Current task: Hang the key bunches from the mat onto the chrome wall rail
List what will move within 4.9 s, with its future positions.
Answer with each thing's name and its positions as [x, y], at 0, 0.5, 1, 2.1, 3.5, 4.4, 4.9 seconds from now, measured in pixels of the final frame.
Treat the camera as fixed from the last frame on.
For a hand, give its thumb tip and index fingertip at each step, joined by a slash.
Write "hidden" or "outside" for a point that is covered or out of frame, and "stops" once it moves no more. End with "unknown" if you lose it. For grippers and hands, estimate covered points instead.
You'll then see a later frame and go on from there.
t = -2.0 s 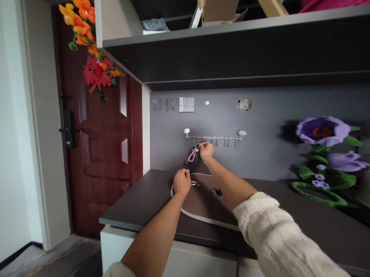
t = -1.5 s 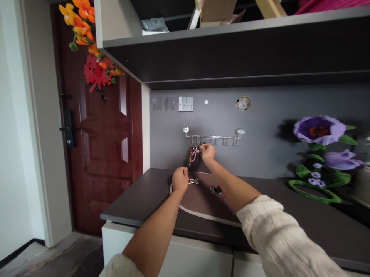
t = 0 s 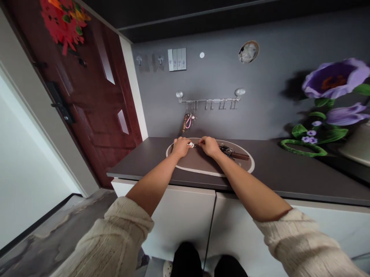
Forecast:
small silver key bunch: [191, 145] [190, 142] [193, 141] [194, 140] [196, 113] [195, 116] [194, 118]
left hand: [191, 145]/[192, 144] [190, 142]/[191, 142] [191, 139]/[192, 138] [197, 143]/[196, 141] [187, 137]/[189, 139] stops
right hand: [200, 144]/[198, 144] [200, 145]/[197, 145] [196, 142]/[193, 142] [200, 137]/[197, 138] [200, 107]/[198, 107] [200, 110]/[198, 110] [201, 112]/[200, 113]

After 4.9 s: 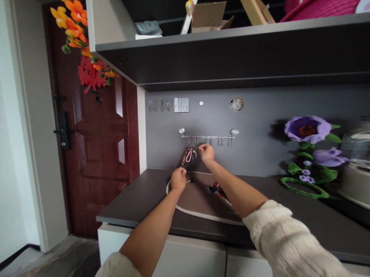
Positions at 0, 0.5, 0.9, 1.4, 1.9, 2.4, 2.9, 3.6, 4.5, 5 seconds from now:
small black-headed key bunch: [191, 181] [191, 181] [191, 181] [194, 182] [194, 180] [196, 179] [197, 178] [202, 165] [198, 147] [198, 150]
left hand: [184, 171]/[186, 172] [187, 176]/[188, 173] [191, 181]/[194, 176] [191, 181]/[192, 180] [191, 175]/[192, 175] [195, 175]/[195, 175] [197, 175]/[198, 174] [193, 175]/[195, 177] stops
right hand: [200, 148]/[199, 148] [201, 171]/[200, 171] [202, 180]/[199, 179] [201, 181]/[198, 180] [200, 180]/[198, 178] [199, 177]/[198, 177] [200, 174]/[199, 175] [204, 159]/[203, 162] [201, 143]/[199, 145] [201, 146]/[198, 147]

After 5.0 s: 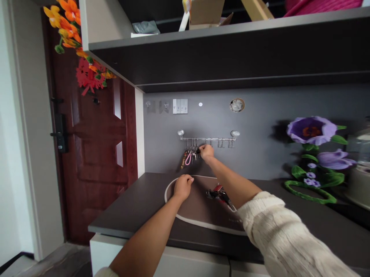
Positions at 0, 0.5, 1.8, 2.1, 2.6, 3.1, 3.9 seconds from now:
slim silver keys on a ring: [208, 193] [208, 193] [209, 194] [209, 194] [209, 193] [211, 190] [212, 185]
left hand: [192, 179]/[193, 182] [191, 179]/[193, 182] [204, 191]/[208, 189] [204, 192]/[206, 191] [204, 188]/[205, 189] [209, 187]/[208, 186] [205, 182]/[207, 184]

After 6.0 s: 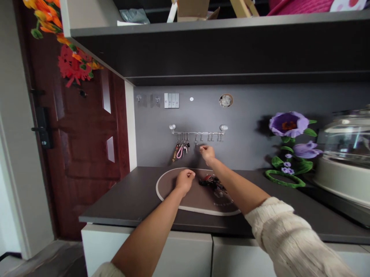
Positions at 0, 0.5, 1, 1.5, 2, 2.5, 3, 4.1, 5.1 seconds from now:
key bunch with round black head: [203, 182] [203, 182] [203, 182] [202, 183] [200, 181] [200, 178] [200, 178] [204, 150] [202, 146]
left hand: [194, 174]/[195, 175] [196, 177]/[198, 176] [198, 182]/[201, 178] [198, 182]/[200, 181] [196, 178]/[198, 179] stops
right hand: [201, 148]/[199, 149] [206, 165]/[204, 165] [207, 177]/[204, 177] [207, 177]/[204, 178] [205, 178]/[202, 179] [202, 178]/[199, 178] [203, 176]/[200, 178] [206, 146]/[205, 146] [204, 143]/[203, 144]

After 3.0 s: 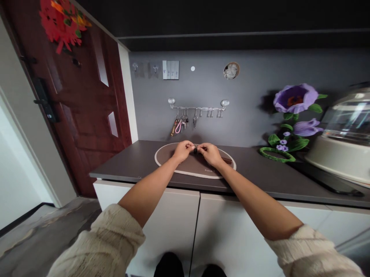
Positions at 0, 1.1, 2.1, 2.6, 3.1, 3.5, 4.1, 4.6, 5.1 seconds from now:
key bunch with round black head: [197, 150] [203, 125] stops
left hand: [194, 147]/[194, 147] [193, 148]/[195, 152] [193, 148]/[194, 151] [193, 148]/[194, 151] [195, 151]/[196, 152] [200, 152]/[203, 151] [201, 155]/[204, 153] [201, 155]/[204, 154] [204, 157]/[206, 155]
right hand: [199, 148]/[196, 150] [205, 121]/[204, 121] [204, 119]/[202, 120] [203, 122]/[201, 123] [210, 135]/[208, 135] [213, 148]/[210, 146] [214, 151]/[210, 149] stops

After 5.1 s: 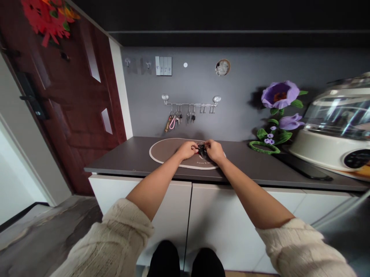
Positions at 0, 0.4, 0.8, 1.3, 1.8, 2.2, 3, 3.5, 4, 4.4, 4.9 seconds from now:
key bunch with red tag: [198, 149] [198, 149] [197, 148] [196, 146] [195, 143] [196, 140] [204, 138] [201, 140] [198, 141] [199, 137] [208, 129]
left hand: [197, 151]/[199, 149] [197, 151]/[199, 149] [195, 145]/[196, 143] [194, 139]/[195, 135] [195, 134]/[194, 131] [193, 131]/[191, 130] [204, 144]/[201, 142] [202, 140]/[200, 143] [200, 138]/[199, 140] [194, 136]/[194, 138] [193, 139]/[194, 140]
right hand: [207, 146]/[204, 144] [208, 145]/[204, 144] [207, 145]/[204, 143] [201, 146]/[198, 145] [197, 145]/[195, 144] [199, 140]/[198, 141] [209, 131]/[210, 134] [207, 133]/[208, 136] [201, 139]/[200, 140] [206, 135]/[205, 137] [209, 119]/[210, 123]

